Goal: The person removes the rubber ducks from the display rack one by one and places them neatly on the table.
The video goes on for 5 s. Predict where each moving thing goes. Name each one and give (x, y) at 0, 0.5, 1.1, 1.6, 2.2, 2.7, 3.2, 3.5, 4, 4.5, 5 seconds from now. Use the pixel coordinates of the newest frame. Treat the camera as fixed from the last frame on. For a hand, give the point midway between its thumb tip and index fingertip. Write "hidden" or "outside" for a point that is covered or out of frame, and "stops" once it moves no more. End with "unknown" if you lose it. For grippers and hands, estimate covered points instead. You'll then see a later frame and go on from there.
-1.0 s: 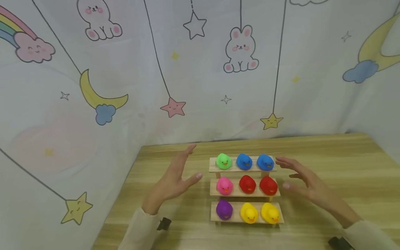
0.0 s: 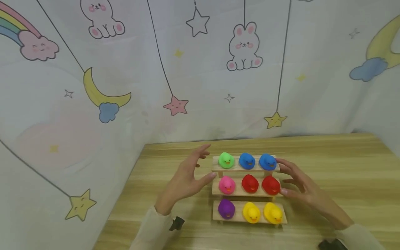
green rubber duck: (226, 160) (226, 160) (226, 161) (219, 158) (215, 160) (202, 166) (191, 171) (185, 174) (179, 179) (176, 183) (178, 182)
left hand: (211, 158) (217, 157) (227, 159) (219, 156) (214, 158) (200, 165) (190, 169) (184, 173) (176, 178) (175, 182) (175, 181)

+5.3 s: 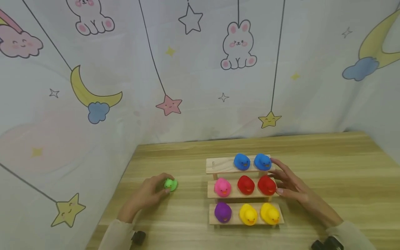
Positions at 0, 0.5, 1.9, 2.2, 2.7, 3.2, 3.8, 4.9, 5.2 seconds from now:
left hand: (169, 184) (182, 171) (214, 154) (221, 156) (230, 157) (237, 156) (245, 156) (248, 162) (245, 161)

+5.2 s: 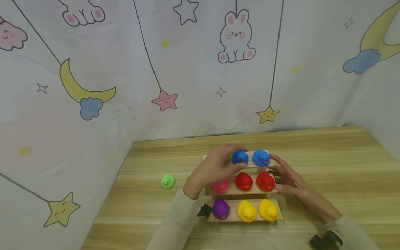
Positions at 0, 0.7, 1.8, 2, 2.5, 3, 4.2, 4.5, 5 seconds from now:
blue rubber duck: (240, 158) (240, 158) (230, 159) (226, 158) (217, 159) (211, 160) (187, 169) (184, 174) (177, 177)
left hand: (243, 158) (243, 158) (233, 159) (228, 158) (220, 159) (212, 160) (189, 168) (186, 171) (178, 173)

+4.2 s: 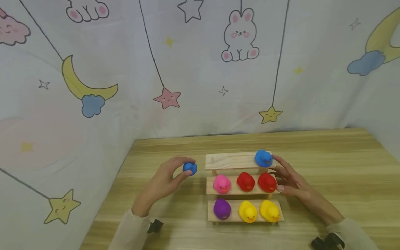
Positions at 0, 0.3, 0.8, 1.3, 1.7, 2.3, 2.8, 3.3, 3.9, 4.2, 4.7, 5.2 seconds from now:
blue rubber duck: (190, 168) (186, 173) (179, 176) (179, 177) (179, 178) (180, 178) stops
left hand: (191, 167) (188, 170) (179, 172) (179, 175) (180, 175) (180, 176) (180, 175) (180, 174) (201, 161) (222, 159) (247, 157) (262, 154)

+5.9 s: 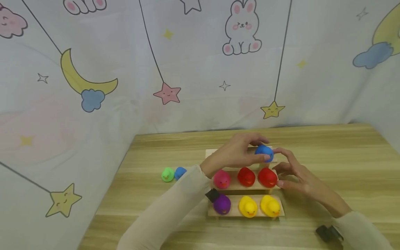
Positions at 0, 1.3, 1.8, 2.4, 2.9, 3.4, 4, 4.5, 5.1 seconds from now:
blue rubber duck: (264, 153) (220, 146) (206, 148) (188, 148) (189, 156) (191, 160) (194, 166) stops
left hand: (264, 151) (218, 143) (204, 144) (185, 145) (186, 154) (188, 158) (191, 164) (192, 167) (192, 168)

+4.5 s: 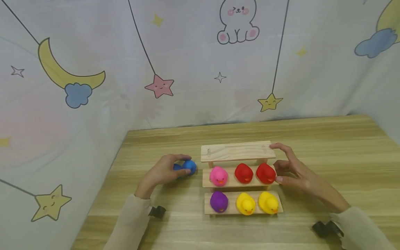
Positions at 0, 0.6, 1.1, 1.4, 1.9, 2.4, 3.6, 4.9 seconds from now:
pink rubber duck: (218, 176) (218, 176) (218, 176) (218, 176) (218, 176) (219, 176) (206, 174) (161, 179)
left hand: (187, 164) (187, 165) (186, 153) (192, 152) (209, 167) (215, 172) (202, 173) (161, 184)

